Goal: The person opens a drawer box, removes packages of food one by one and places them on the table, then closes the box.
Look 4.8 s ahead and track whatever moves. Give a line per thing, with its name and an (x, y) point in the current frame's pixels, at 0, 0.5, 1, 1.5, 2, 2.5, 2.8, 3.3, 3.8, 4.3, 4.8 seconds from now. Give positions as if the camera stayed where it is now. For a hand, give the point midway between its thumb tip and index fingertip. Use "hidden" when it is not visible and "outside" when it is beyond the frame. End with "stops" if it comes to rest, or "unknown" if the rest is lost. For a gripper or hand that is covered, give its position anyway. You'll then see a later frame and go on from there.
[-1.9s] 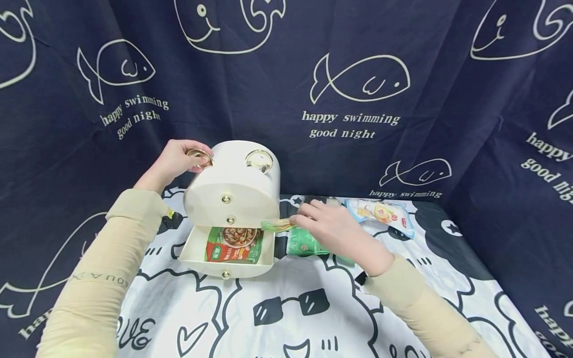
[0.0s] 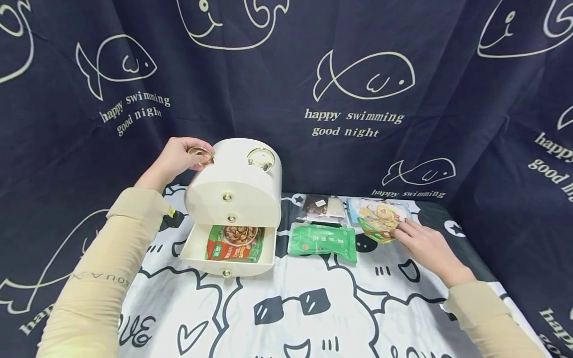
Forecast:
green and brown soup packet: (380, 230) (383, 235) (379, 242) (381, 243) (382, 246) (383, 249) (383, 249) (384, 249) (397, 249) stops
right hand: (403, 236) (405, 244) (403, 250) (404, 249) (401, 255) (402, 263) (400, 267) (398, 265) (382, 255) (367, 248) (353, 237)

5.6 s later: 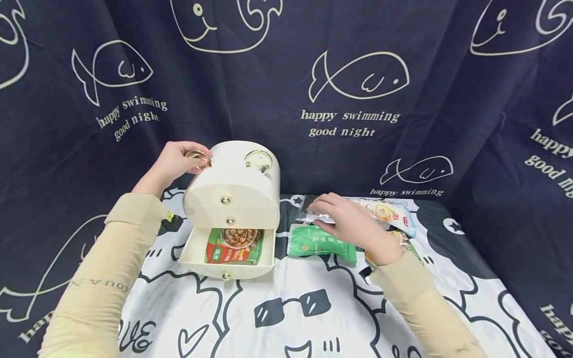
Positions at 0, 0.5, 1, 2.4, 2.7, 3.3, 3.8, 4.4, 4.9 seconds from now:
right hand: (317, 219) (295, 215) (275, 219) (244, 256) (244, 259) (239, 259) (236, 257) (232, 258) (233, 254)

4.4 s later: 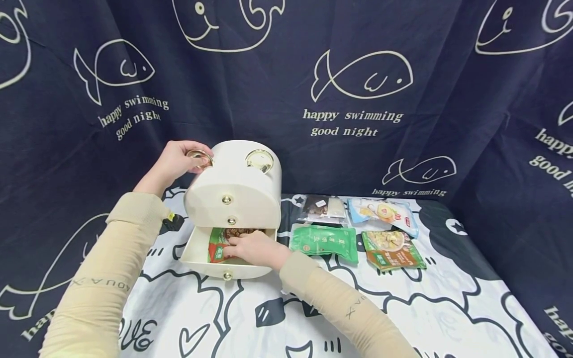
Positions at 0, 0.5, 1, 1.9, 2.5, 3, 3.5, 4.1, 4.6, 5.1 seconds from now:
green and red soup packet: (228, 242) (225, 243) (222, 243) (219, 243) (231, 235) (256, 229) (284, 233) (305, 245) (318, 258) (323, 266)
right hand: (233, 257) (234, 253) (235, 246) (237, 241) (255, 231) (284, 226) (313, 232) (333, 251) (343, 265) (346, 275)

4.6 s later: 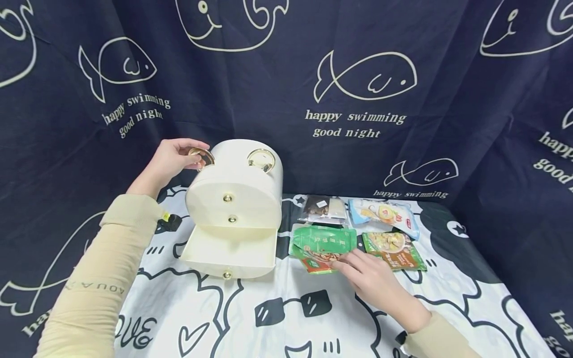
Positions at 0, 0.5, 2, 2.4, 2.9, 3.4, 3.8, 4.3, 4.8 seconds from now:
green and red soup packet: (320, 261) (324, 268) (319, 283) (319, 286) (318, 287) (325, 283) stops
right hand: (344, 267) (347, 277) (329, 303) (326, 308) (325, 315) (324, 309) (310, 297) (288, 288) (270, 286)

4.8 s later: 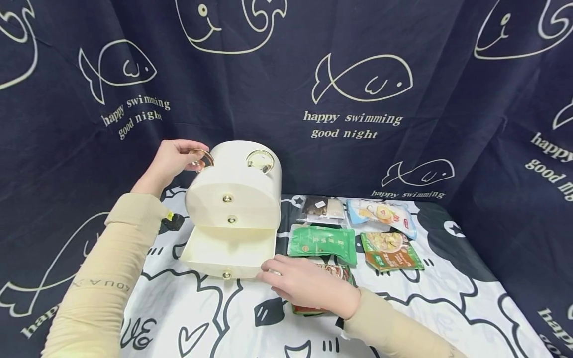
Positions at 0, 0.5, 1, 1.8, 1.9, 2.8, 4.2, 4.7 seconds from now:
cream box drawer with gold knob: (228, 257) (228, 257) (228, 257) (229, 255) (229, 255) (230, 254) (233, 243) (233, 237)
right hand: (270, 285) (255, 288) (242, 290) (229, 285) (229, 283) (232, 281) (236, 262) (235, 255)

